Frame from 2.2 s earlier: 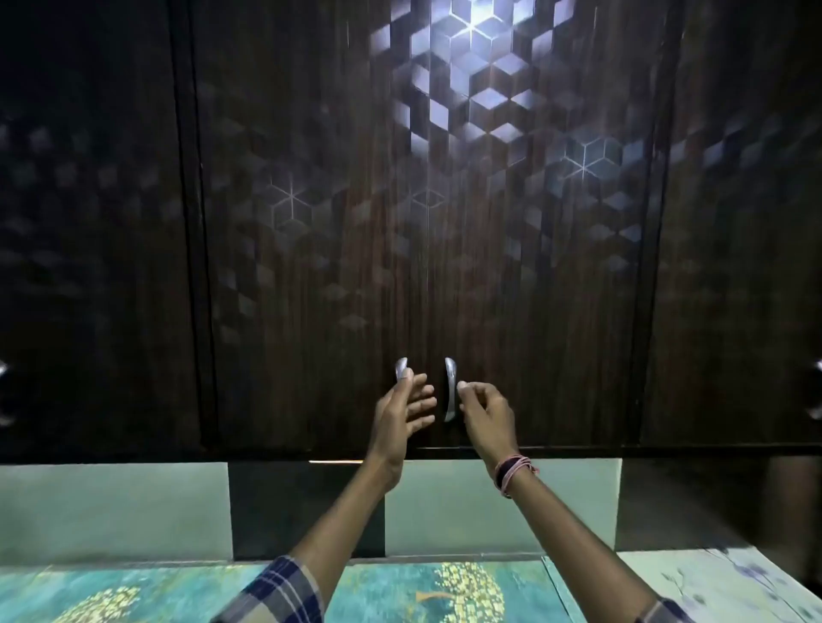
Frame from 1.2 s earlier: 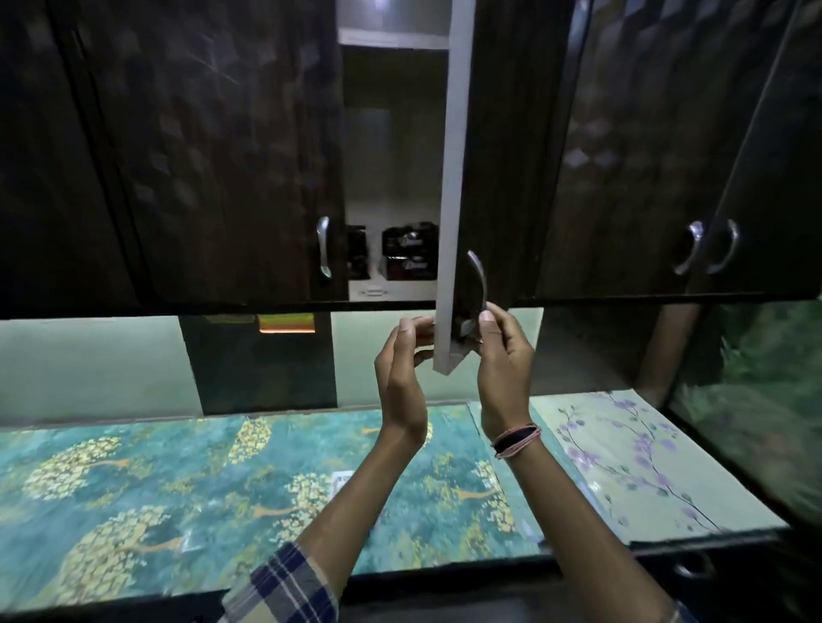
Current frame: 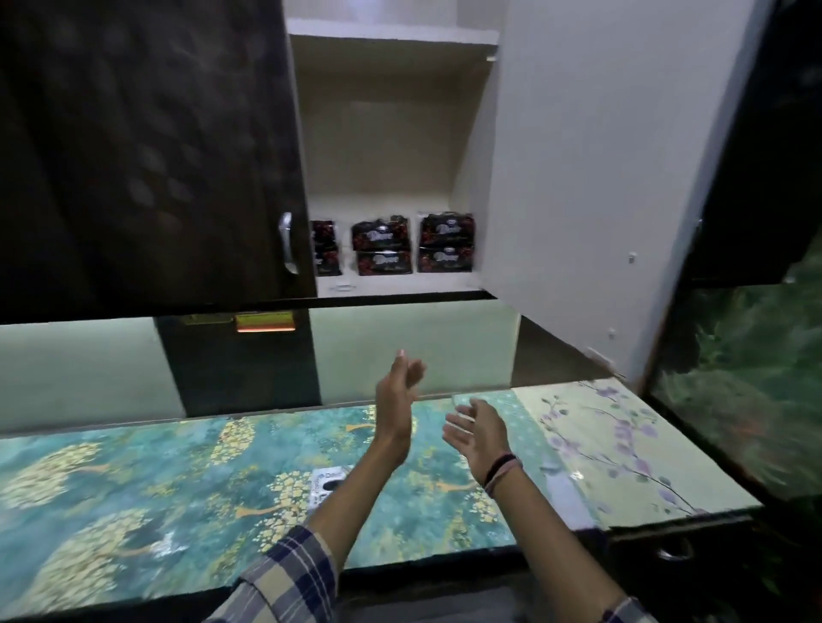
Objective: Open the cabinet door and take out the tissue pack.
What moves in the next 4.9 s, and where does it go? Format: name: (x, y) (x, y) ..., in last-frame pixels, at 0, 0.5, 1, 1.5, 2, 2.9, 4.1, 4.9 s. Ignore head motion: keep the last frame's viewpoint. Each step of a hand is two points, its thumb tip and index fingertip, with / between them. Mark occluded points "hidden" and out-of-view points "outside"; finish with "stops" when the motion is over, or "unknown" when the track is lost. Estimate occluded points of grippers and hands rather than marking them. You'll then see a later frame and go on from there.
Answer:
dark wooden cabinet door: (186, 154) (186, 154) (177, 132) (90, 199) outside outside stops
Dove plastic tissue wrapper: (324, 234) (324, 234) (324, 234) (324, 234) (324, 234) (324, 234) (288, 218) (267, 433)
stack of white tissues: hidden hidden hidden hidden hidden hidden (272, 199) (263, 413)
left hand: (405, 355)/(429, 366) (254, 241)/(265, 246) (248, 256)/(270, 256) (21, 416)/(94, 382) outside (221, 198)/(257, 205) (204, 238)/(230, 247) (250, 435)/(251, 431)
right hand: (467, 400)/(452, 411) (327, 275)/(320, 280) (304, 282)/(296, 281) (138, 330)/(119, 357) outside (325, 189)/(322, 213) (292, 224)/(297, 219) (338, 379)/(331, 373)

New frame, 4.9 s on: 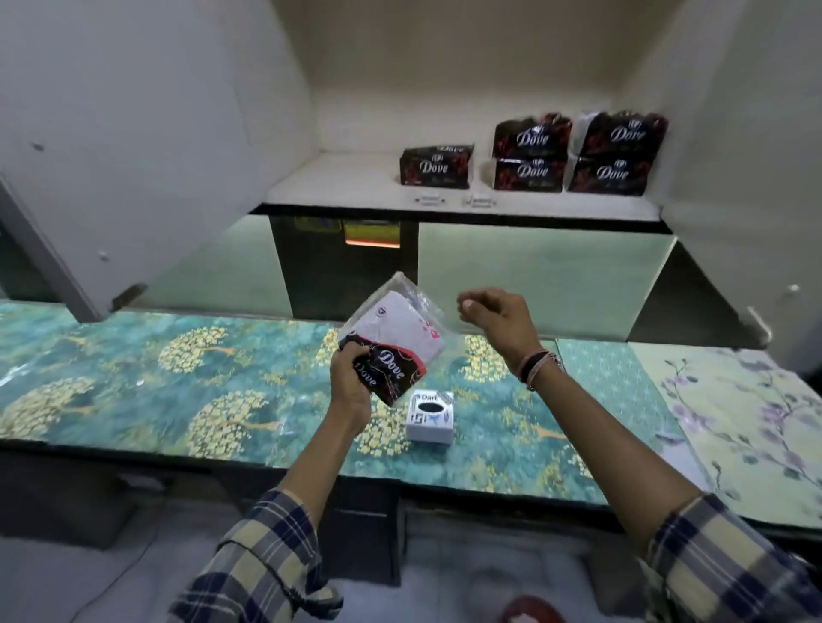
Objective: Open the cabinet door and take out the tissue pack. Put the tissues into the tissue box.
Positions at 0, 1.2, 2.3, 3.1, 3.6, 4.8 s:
Dove plastic tissue wrapper: (389, 353) (361, 405) (345, 390) stops
stack of white tissues: (392, 334) (412, 361) (372, 390) (365, 385) (365, 385) (373, 387)
white printed tissue box: (430, 415) (430, 415) (427, 393) (436, 375) (435, 410) (430, 393)
square grey tissue box lid: hidden hidden hidden (409, 396) (402, 402) (432, 379)
left hand: (372, 352)/(373, 348) (353, 395)/(352, 398) (373, 402)/(376, 405) (403, 366)/(417, 375) (394, 372)/(406, 387) (351, 395)/(347, 390)
right hand: (467, 308)/(460, 300) (423, 374)/(423, 373) (400, 413)/(437, 390) (447, 386)/(441, 387) (462, 425)/(453, 432) (399, 390)/(396, 390)

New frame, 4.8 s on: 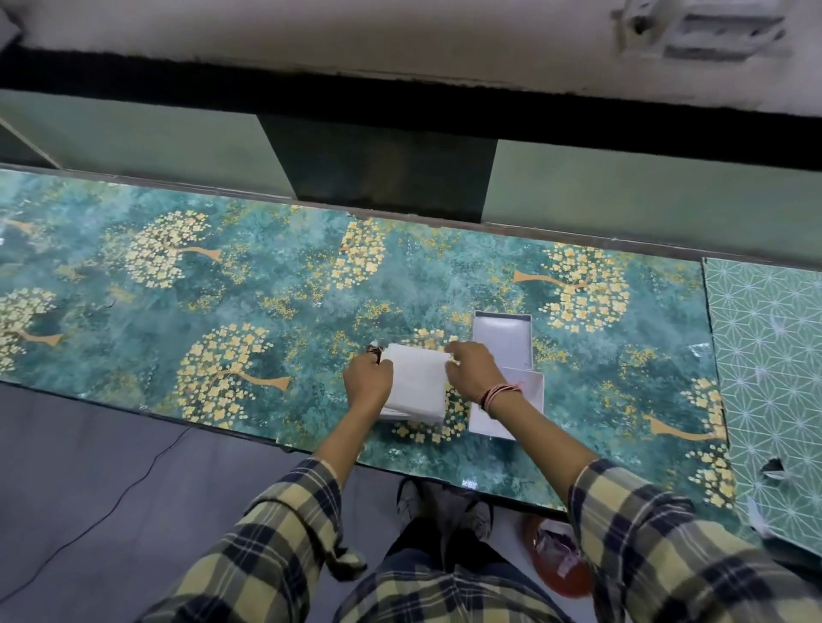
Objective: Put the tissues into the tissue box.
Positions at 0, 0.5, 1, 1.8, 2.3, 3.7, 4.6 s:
stack of white tissues: (415, 382) (407, 383) (410, 384) (411, 386) (437, 370) (512, 401) (503, 409)
left hand: (382, 371)/(376, 375) (390, 383)/(381, 398) (411, 376)/(386, 382) (415, 379)/(399, 380) (431, 357)/(431, 354) (480, 384)/(474, 355) (490, 412)/(497, 390)
right hand: (452, 363)/(448, 355) (430, 394)/(422, 380) (436, 400)/(423, 382) (436, 400)/(424, 383) (488, 327)/(445, 343) (540, 399)/(561, 375) (520, 411)/(511, 387)

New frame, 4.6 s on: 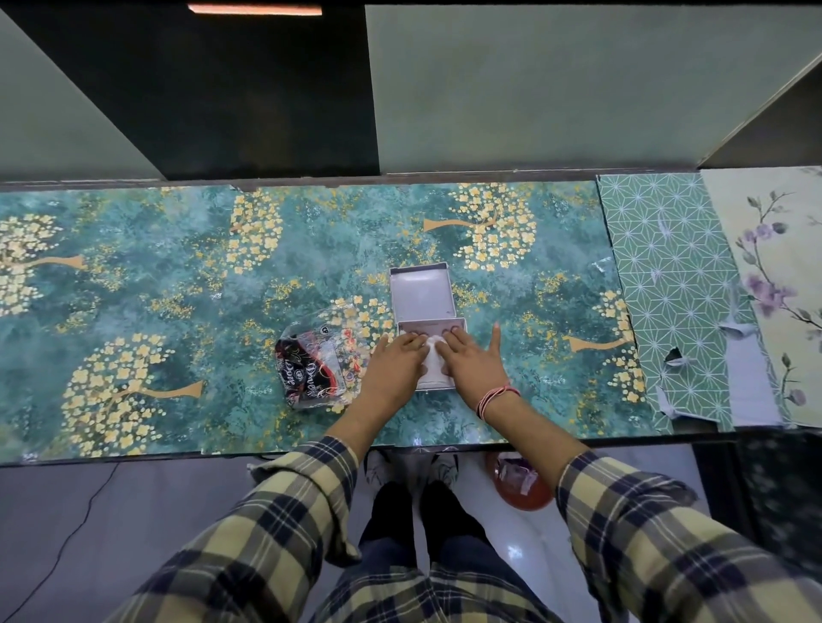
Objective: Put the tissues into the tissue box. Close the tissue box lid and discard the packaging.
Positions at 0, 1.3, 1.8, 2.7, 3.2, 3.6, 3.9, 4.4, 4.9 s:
stack of white tissues: (433, 361) (420, 372) hidden hidden hidden hidden hidden hidden hidden
white printed tissue box: (432, 356) (432, 356) (432, 356) (435, 377) (435, 376) (450, 326) (451, 346) (429, 337) (437, 363)
square grey tissue box lid: (421, 293) (419, 301) (438, 341) (433, 351) (434, 350) (443, 347) hidden hidden hidden
left hand: (422, 366)/(426, 343) (412, 303)/(415, 306) (417, 340)/(409, 358) (411, 357)/(404, 371) (406, 354)/(409, 358) (399, 360)/(408, 329) (399, 325)/(403, 318) (421, 357)/(418, 349) (410, 365)/(413, 357)
right hand: (449, 360)/(438, 337) (421, 338)/(429, 334) (471, 352)/(468, 352) (468, 362)/(471, 376) (466, 362)/(467, 354) (496, 301)/(463, 320) (485, 326)/(490, 332) (456, 350)/(468, 341) (457, 341)/(455, 336)

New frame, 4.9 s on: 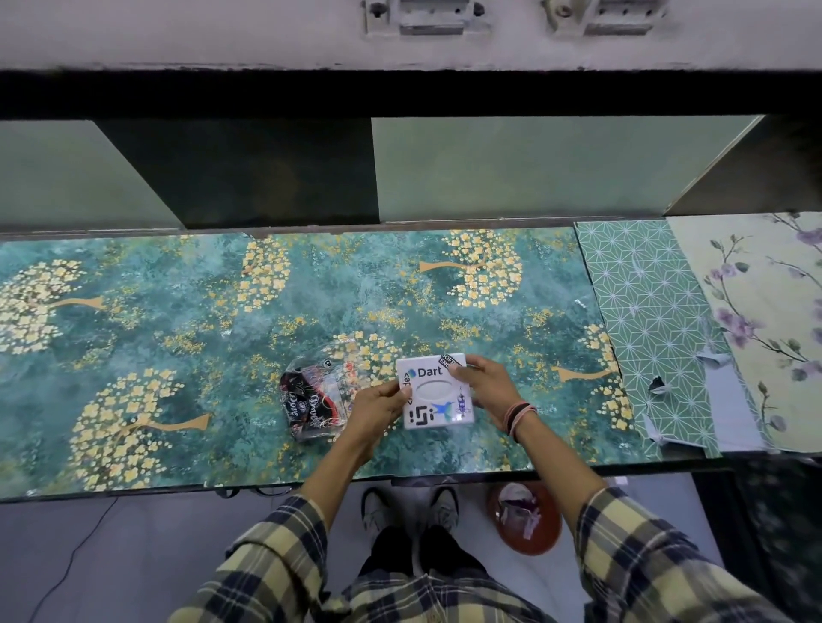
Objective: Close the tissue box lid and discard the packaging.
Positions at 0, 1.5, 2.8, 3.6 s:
Dove plastic tissue wrapper: (320, 397) (313, 400) (507, 516) (524, 532)
left hand: (408, 393)/(411, 387) (338, 419)/(310, 396) (473, 473)/(482, 469) (497, 511)/(505, 513)
right hand: (452, 370)/(450, 366) (456, 346)/(460, 370) (490, 498)/(497, 500) (525, 544)/(541, 539)

